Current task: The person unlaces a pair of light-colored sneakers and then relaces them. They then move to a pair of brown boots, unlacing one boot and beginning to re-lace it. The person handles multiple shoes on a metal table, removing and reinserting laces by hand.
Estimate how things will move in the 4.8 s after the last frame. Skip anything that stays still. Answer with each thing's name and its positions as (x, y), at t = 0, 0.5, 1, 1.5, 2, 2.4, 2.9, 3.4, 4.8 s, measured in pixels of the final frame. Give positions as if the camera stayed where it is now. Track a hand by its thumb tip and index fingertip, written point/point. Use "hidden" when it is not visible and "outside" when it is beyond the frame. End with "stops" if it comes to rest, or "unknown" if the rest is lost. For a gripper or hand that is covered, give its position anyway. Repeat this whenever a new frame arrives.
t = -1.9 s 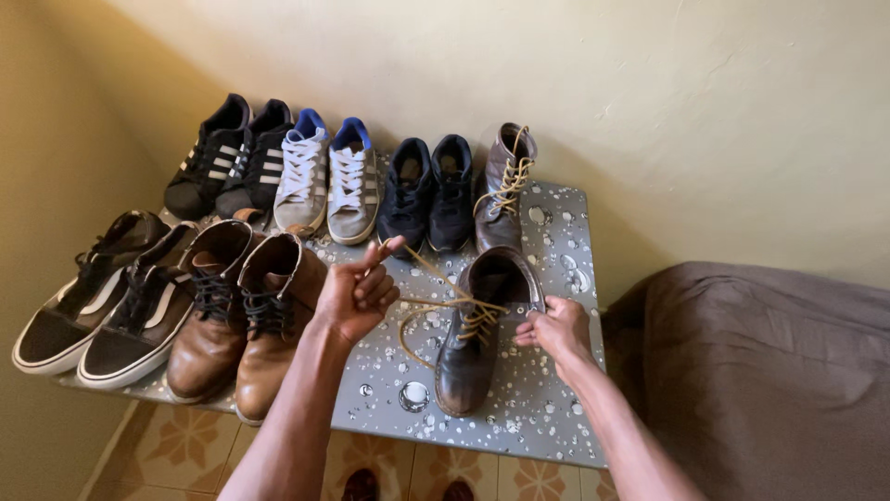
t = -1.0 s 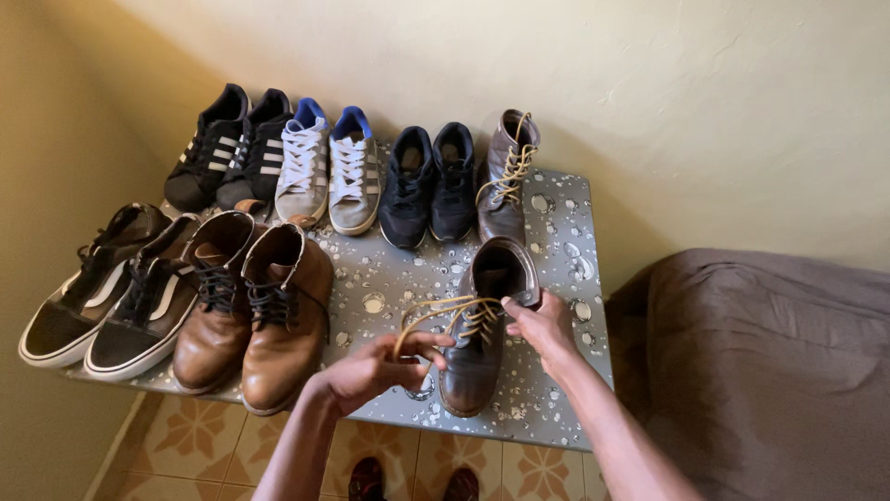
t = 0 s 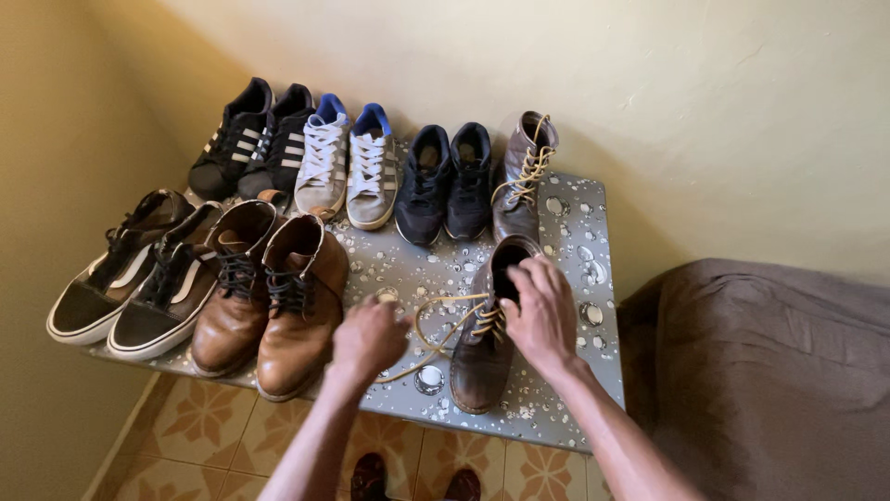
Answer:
dark brown leather boot: (487, 331) (493, 328) (488, 328) (489, 325) (510, 297) (508, 309) (491, 317) (476, 314) (490, 327)
tan boot lace: (448, 317) (501, 303) (521, 298) (570, 314) (431, 341) (429, 339) (481, 291) (467, 293) (469, 302)
left hand: (415, 316)/(402, 312) (482, 281)/(470, 290) (458, 282)/(451, 289) (456, 279)/(455, 294) (504, 322)/(510, 301) (495, 323)/(492, 313) (443, 290)/(450, 274) (415, 248)/(436, 258) (389, 264)/(412, 251)
right hand: (507, 298)/(517, 272) (528, 309)/(519, 299) (623, 270)/(611, 303) (689, 305)/(677, 309) (559, 315)/(567, 314) (525, 304)/(537, 319) (553, 296)/(546, 306) (537, 284)/(532, 298) (546, 302)/(556, 323)

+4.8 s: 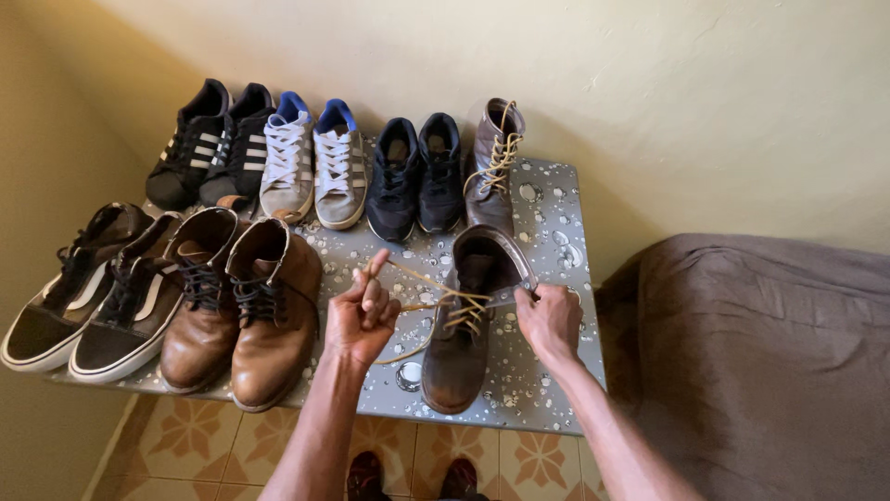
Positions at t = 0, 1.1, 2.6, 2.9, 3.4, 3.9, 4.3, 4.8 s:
dark brown leather boot: (467, 320) (469, 318) (472, 326) (470, 326) (472, 327) (462, 335) (477, 325) (491, 323)
tan boot lace: (442, 296) (426, 300) (443, 322) (430, 322) (383, 322) (471, 311) (500, 305) (533, 308)
left hand: (356, 264)/(379, 249) (321, 294)/(322, 294) (425, 309)/(423, 317) (386, 313)/(382, 302) (472, 285)/(452, 287) (434, 285)/(431, 279) (439, 282)/(441, 286) (454, 278)/(449, 286)
right hand: (520, 291)/(532, 311) (523, 294)/(535, 319) (493, 309)/(497, 304) (490, 305)/(518, 257) (496, 309)/(489, 306) (504, 318)/(502, 316) (609, 283)/(598, 312) (679, 301)/(667, 329)

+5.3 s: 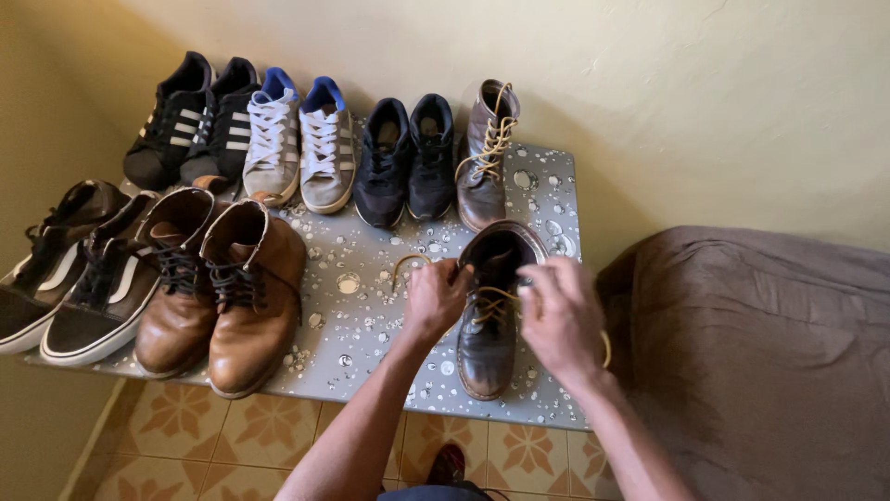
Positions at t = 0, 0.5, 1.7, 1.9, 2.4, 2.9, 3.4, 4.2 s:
dark brown leather boot: (489, 312) (474, 313) (489, 285) (483, 292) (475, 317) (458, 306) (454, 292) (464, 310)
tan boot lace: (495, 301) (486, 294) (424, 308) (420, 307) (466, 292) (437, 288) (423, 277) (431, 307)
left hand: (468, 266)/(460, 281) (454, 261)/(450, 268) (482, 317)/(484, 291) (475, 299)/(473, 286) (445, 289)/(452, 279) (367, 240)/(399, 244) (330, 253)/(346, 228) (387, 310)/(381, 301)
right hand: (526, 289)/(529, 276) (512, 291)/(502, 295) (500, 285)/(527, 302) (502, 284)/(517, 298) (526, 292)/(528, 311) (522, 293)/(520, 315) (520, 287)/(519, 305) (515, 292)/(515, 304)

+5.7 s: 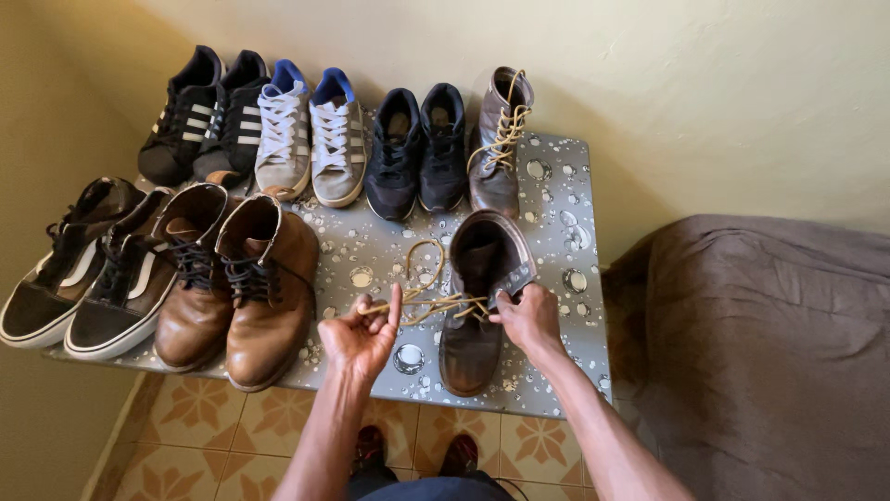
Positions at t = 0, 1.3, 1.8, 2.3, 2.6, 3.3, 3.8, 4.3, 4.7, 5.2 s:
dark brown leather boot: (477, 303) (478, 301) (479, 312) (464, 298) (477, 293) (492, 289) (483, 291) (488, 308) (488, 288) (487, 286)
tan boot lace: (431, 301) (399, 279) (400, 282) (482, 274) (515, 277) (411, 306) (407, 310) (477, 305) (474, 290) (466, 283)
left hand: (364, 308)/(361, 307) (467, 308)/(448, 299) (463, 298)/(455, 300) (436, 287)/(432, 288) (450, 290)/(443, 293) (491, 309)/(481, 301) (471, 303)/(469, 301) (444, 309)/(453, 310) (430, 291)/(432, 294) (390, 261)/(404, 267)
right hand: (499, 293)/(505, 309) (487, 290)/(484, 288) (477, 293)/(481, 293) (621, 242)/(597, 282) (685, 259)/(636, 275) (549, 304)/(549, 307) (512, 292)/(526, 309) (545, 289)/(538, 297) (544, 275)/(537, 286) (541, 275)/(533, 286)

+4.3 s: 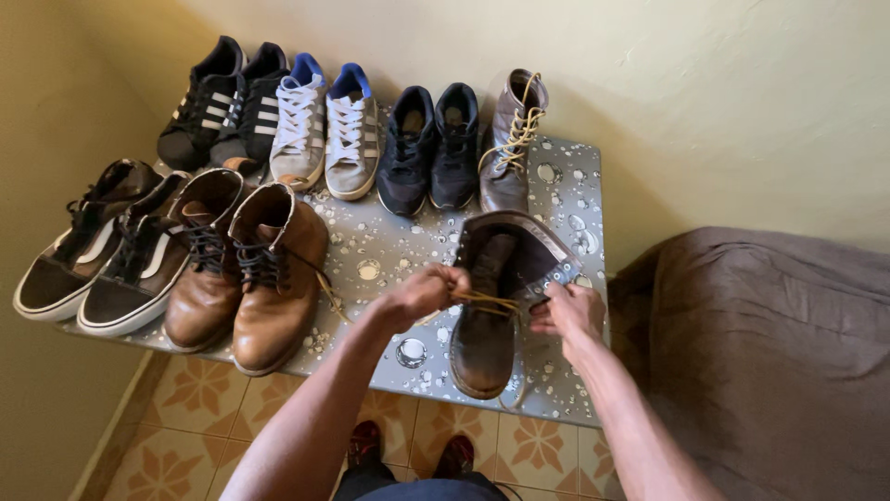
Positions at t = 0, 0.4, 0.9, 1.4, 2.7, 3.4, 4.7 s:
dark brown leather boot: (491, 303) (492, 284) (491, 282) (495, 281) (494, 293) (496, 295) (487, 292)
tan boot lace: (481, 299) (479, 284) (472, 276) (462, 274) (412, 308) (411, 307) (380, 281)
left hand: (448, 301)/(458, 302) (435, 284)/(437, 286) (398, 250)/(412, 256) (365, 224)/(397, 243) (471, 319)/(468, 303) (474, 313)/(475, 294) (453, 299)/(432, 277)
right hand: (549, 288)/(541, 295) (548, 274)/(541, 284) (546, 273)/(536, 284) (551, 273)/(542, 281) (501, 299)/(515, 302) (508, 302)/(516, 304) (488, 300)/(495, 279)

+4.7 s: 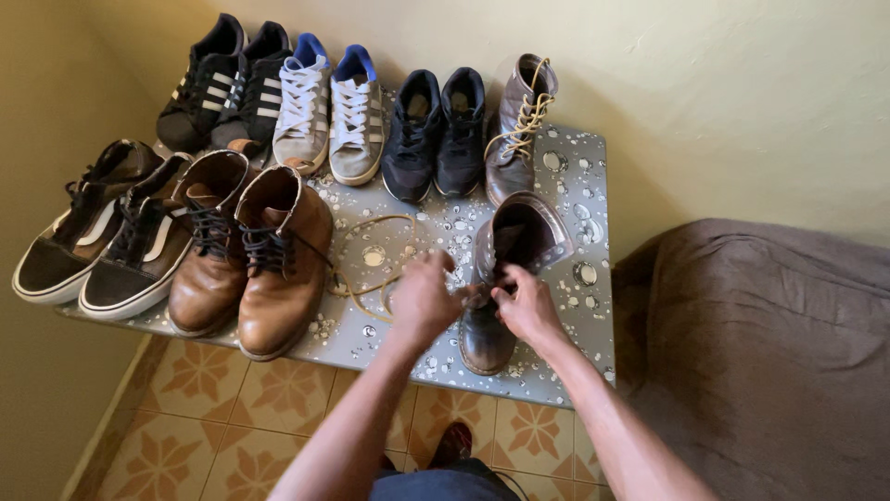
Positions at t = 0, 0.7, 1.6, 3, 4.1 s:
tan boot lace: (389, 271) (405, 271) (547, 287) (437, 262) (515, 297)
left hand: (463, 290)/(442, 268) (480, 290)/(474, 297) (455, 290)/(451, 290) (462, 289)/(459, 290) (465, 279)/(456, 283)
right hand: (497, 292)/(504, 271) (515, 297)/(500, 286) (786, 298)/(750, 287) (496, 321)/(520, 318) (559, 291)/(552, 302)

